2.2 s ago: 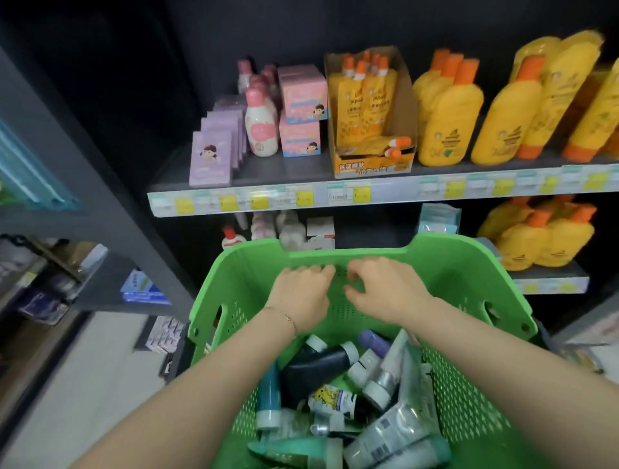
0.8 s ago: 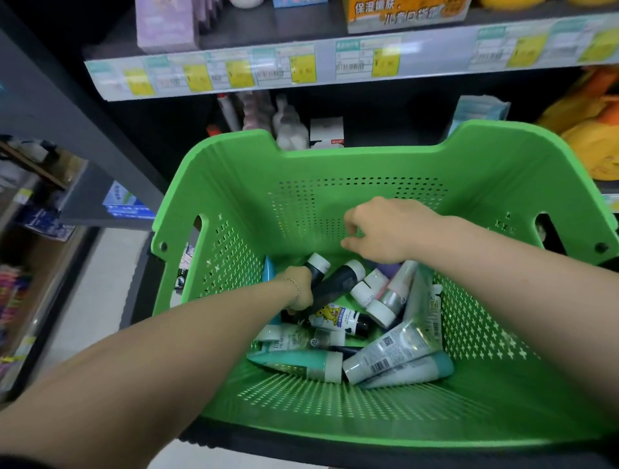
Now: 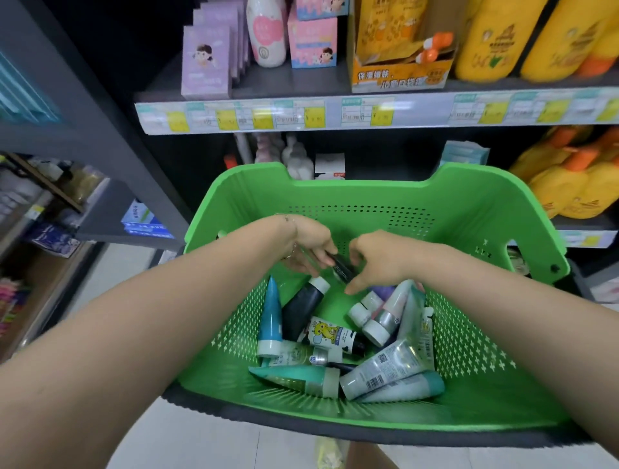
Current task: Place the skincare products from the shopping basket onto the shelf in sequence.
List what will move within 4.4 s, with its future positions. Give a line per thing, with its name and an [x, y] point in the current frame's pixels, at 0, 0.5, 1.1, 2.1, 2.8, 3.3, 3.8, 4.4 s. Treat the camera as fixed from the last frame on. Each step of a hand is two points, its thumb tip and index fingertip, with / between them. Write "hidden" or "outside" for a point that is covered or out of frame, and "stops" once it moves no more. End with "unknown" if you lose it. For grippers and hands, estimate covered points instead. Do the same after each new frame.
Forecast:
navy Pure Fountain tube with white cap: [340, 268] [359, 224] outside hidden hidden outside outside outside
left hand: [333, 252]/[333, 263] [310, 184]/[309, 190] [386, 81]/[391, 38] unknown
right hand: [343, 294]/[354, 268] [356, 186]/[371, 190] outside unknown

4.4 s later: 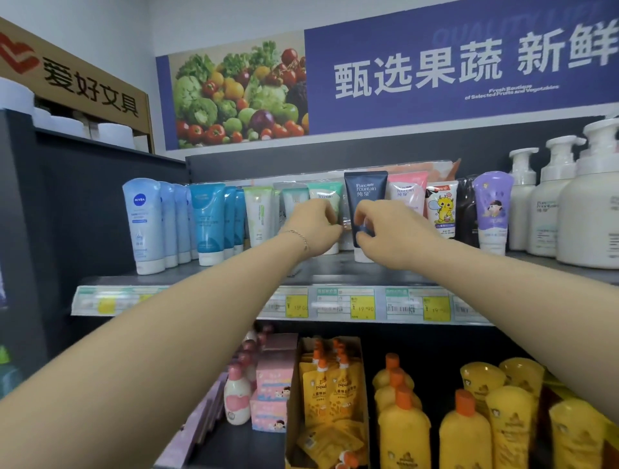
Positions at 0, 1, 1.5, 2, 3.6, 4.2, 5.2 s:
left hand: [338, 225]/[336, 224] outside outside outside outside outside outside
right hand: [360, 229]/[357, 222] outside outside outside outside outside outside

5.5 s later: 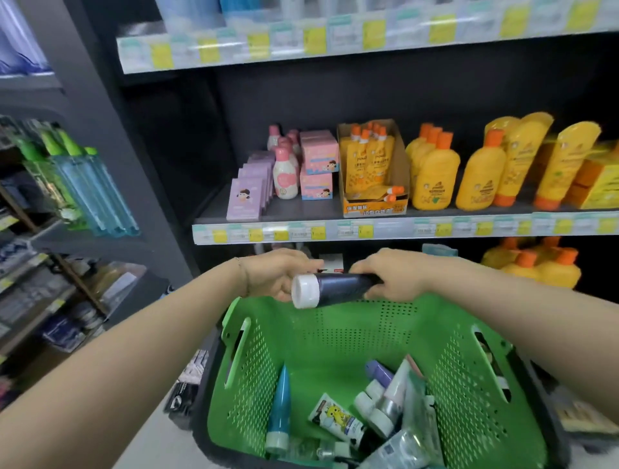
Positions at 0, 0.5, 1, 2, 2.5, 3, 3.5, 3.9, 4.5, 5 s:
navy Pure Fountain tube with white cap: [336, 288] [348, 189] [343, 54] outside outside outside outside outside stops
left hand: [326, 267]/[317, 274] [336, 205]/[346, 194] [347, 96]/[334, 81] outside outside outside outside outside [342, 85]/[335, 68] [334, 221]/[332, 205]
right hand: [363, 294]/[359, 289] [380, 166]/[345, 158] [411, 23]/outside outside outside outside outside outside [354, 85]/[353, 79] [340, 213]/[337, 200]

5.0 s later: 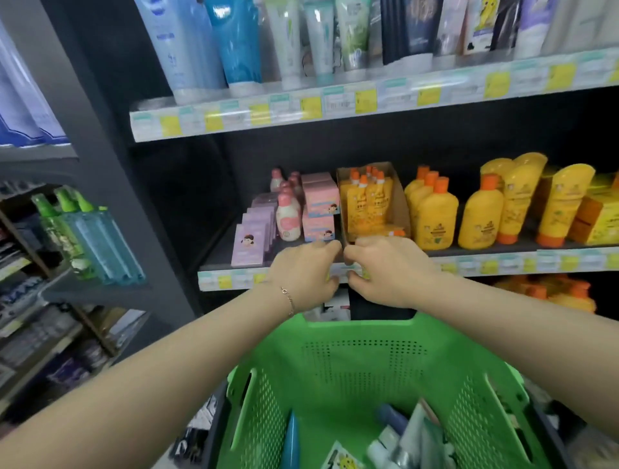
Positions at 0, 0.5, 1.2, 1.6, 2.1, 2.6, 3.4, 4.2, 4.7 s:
pink Pure Fountain tube: [409, 437] [409, 437] [409, 437] [409, 437] [408, 443] [399, 444] [371, 434] [354, 371] [365, 270]
left hand: [336, 270]/[335, 254] [352, 373]/[353, 354] [367, 464]/[368, 438] [389, 455]/[384, 437] outside/[389, 454] outside [338, 434]/[333, 427] [353, 389]/[347, 361] [366, 298]/[356, 269]
right hand: [343, 264]/[339, 249] [373, 361]/[370, 348] [396, 422]/[399, 412] [395, 407]/[399, 398] [398, 401]/[399, 393] [393, 404]/[394, 396] [397, 441]/[382, 402] [354, 347]/[353, 326] [355, 244]/[372, 235]

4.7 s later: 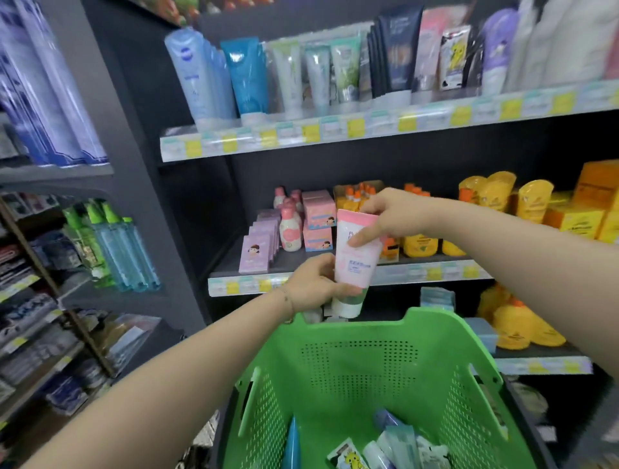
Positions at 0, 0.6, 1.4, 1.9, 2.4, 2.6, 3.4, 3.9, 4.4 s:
pink Pure Fountain tube: [355, 261] [403, 166] [480, 36] [486, 2] [460, 37] [452, 44] [444, 43] [440, 40] [440, 40]
left hand: [359, 293]/[350, 270] [409, 195]/[399, 184] [477, 89]/[458, 64] [488, 47]/[469, 22] [470, 69]/[434, 49] [455, 76]/[424, 54] [434, 78]/[409, 65] [452, 66]/[451, 57] [406, 93]/[404, 82]
right hand: [347, 244]/[362, 238] [406, 188]/[390, 165] [478, 55]/[484, 51] [494, 21]/[491, 11] [473, 52]/[466, 51] [466, 61]/[459, 54] [454, 77]/[457, 69] [464, 55]/[456, 55] [420, 80]/[417, 72]

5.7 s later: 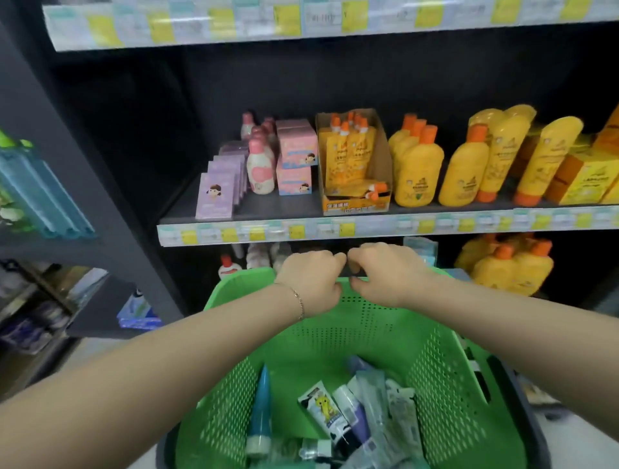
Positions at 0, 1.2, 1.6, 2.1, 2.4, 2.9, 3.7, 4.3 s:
pale green and white tube: [368, 455] [368, 455] [374, 451] [372, 414] [371, 391] [349, 333] [328, 201] [320, 132]
left hand: [341, 275]/[340, 263] outside/[348, 449] outside/[353, 463] unknown
right hand: [349, 273]/[353, 268] [363, 359]/[373, 356] [355, 364]/[368, 356] [352, 369]/[362, 356] [362, 374]/[357, 361] [363, 323]/[349, 318] [332, 169]/[340, 184] [340, 103]/[334, 106]

